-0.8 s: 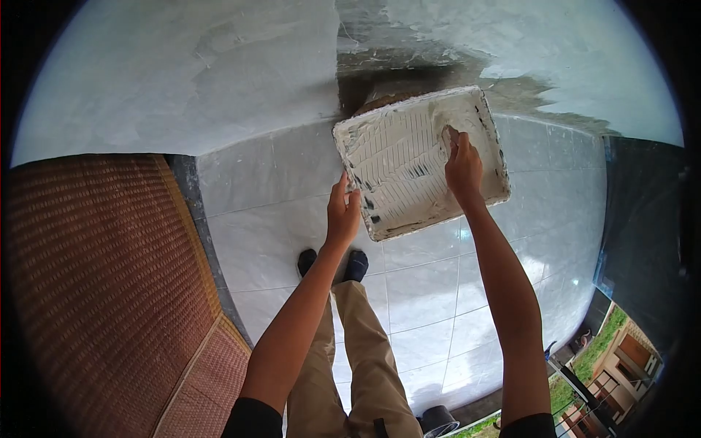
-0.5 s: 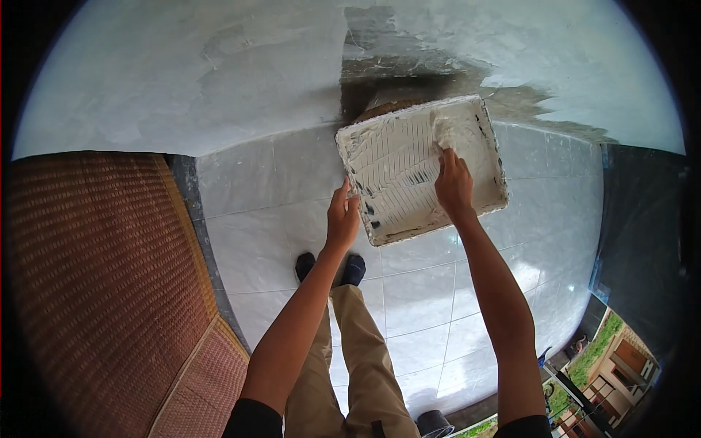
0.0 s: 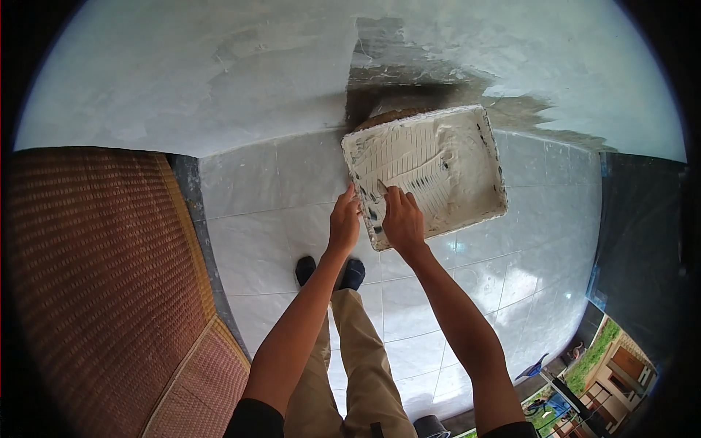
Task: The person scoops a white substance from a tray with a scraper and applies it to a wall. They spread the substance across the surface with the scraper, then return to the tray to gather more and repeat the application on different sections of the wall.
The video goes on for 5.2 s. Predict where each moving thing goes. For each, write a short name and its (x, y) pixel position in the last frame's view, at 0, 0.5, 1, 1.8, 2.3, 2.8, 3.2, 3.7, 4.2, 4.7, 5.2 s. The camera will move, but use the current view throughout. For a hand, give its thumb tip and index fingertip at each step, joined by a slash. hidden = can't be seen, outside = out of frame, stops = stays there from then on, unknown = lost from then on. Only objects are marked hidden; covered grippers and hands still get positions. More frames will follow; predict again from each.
red plastic scraper: (384, 188) (373, 200) (380, 202) (503, 117) hidden hidden hidden hidden hidden hidden hidden
left hand: (354, 199)/(352, 183) (352, 199)/(353, 184) (352, 195)/(355, 184) (302, 60)/(311, 16) unknown
right hand: (389, 199)/(390, 197) (381, 201)/(384, 198) (387, 199)/(388, 187) (533, 120)/(507, 93) unknown

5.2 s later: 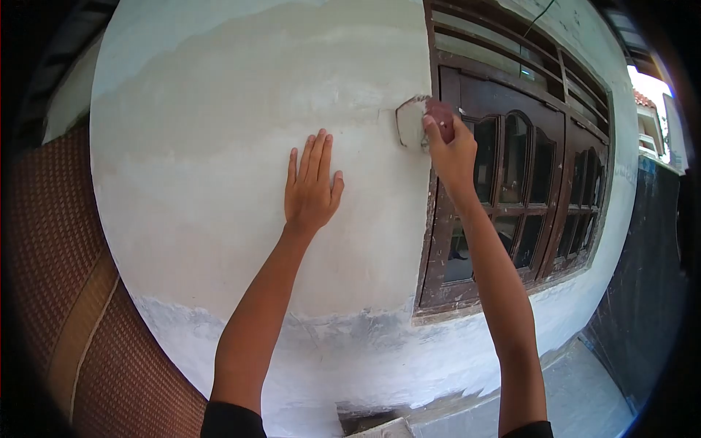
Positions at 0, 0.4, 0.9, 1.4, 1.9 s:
red plastic scraper: (422, 122) (410, 121) (405, 120) (404, 117) (444, 129)
right hand: (424, 124)/(430, 125) (419, 116)/(427, 116) (421, 114)/(424, 111) (418, 111)/(422, 108) (449, 121)/(450, 121)

